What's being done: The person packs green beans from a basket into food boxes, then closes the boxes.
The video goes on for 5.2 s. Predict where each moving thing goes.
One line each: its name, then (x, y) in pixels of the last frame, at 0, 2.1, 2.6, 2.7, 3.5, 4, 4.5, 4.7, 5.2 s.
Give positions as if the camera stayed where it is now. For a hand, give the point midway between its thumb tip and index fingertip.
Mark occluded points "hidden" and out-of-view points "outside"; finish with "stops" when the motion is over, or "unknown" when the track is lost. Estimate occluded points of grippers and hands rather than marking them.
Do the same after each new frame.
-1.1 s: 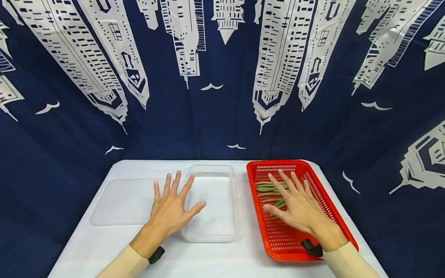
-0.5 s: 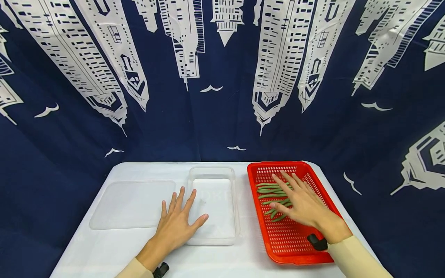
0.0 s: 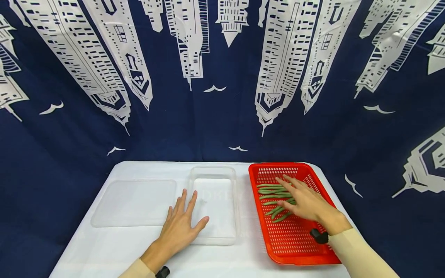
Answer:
green bean: (275, 192) (274, 192) (274, 185) (273, 179) (227, 172) (209, 175) (208, 178) (209, 179) (212, 187)
right hand: (281, 190) (289, 198) (284, 183) (283, 180) (236, 174) (216, 176) stops

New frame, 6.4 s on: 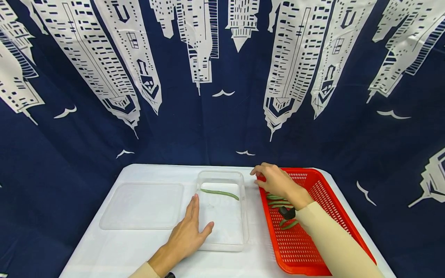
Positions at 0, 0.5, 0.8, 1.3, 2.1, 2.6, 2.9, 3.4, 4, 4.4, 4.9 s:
green bean: (280, 197) (280, 197) (280, 197) (282, 197) (281, 199) (281, 197) (282, 195) (280, 190) (282, 185) (267, 181) (250, 178)
right hand: (258, 179) (277, 185) (285, 193) (287, 200) (288, 199) (289, 197) (288, 195) (284, 189) (285, 185) (272, 181) (255, 178)

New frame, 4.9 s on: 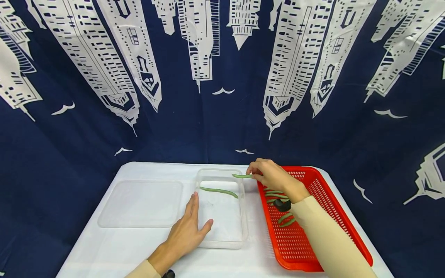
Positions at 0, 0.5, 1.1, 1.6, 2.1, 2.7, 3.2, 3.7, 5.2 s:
green bean: (250, 176) (236, 175) (223, 176) (217, 175) (216, 176) (219, 186) stops
right hand: (255, 176) (240, 176) (227, 176) (221, 175) (220, 176) (225, 175) (231, 174) (243, 176) (286, 198)

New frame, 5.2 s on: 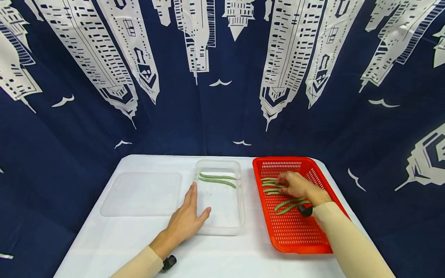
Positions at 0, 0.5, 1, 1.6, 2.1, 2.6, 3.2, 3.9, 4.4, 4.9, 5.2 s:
green bean: (278, 190) (279, 189) (279, 190) (279, 189) (279, 184) (278, 177) (261, 173) (230, 174) (219, 178) (215, 181) (215, 181)
right hand: (282, 188) (284, 192) (285, 192) (286, 191) (286, 186) (284, 178) (267, 175) (236, 176) (223, 179) stops

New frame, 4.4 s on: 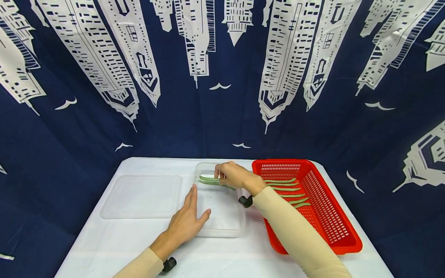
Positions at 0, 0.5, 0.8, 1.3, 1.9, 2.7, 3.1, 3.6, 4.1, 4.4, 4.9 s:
green bean: (218, 180) (215, 182) (215, 183) (217, 191) stops
right hand: (223, 181) (220, 182) (221, 183) (222, 183) (227, 180) (247, 176) (260, 175) (274, 183) (284, 195) (287, 198) (290, 197)

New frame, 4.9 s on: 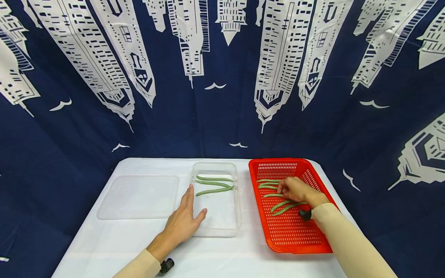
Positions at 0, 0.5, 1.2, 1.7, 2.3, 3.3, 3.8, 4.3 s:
green bean: (282, 195) (282, 195) (281, 190) (277, 183) (273, 177) (229, 176) (215, 180) (212, 182)
right hand: (286, 196) (287, 194) (287, 190) (286, 183) (281, 176) (237, 175) (221, 178) (214, 180)

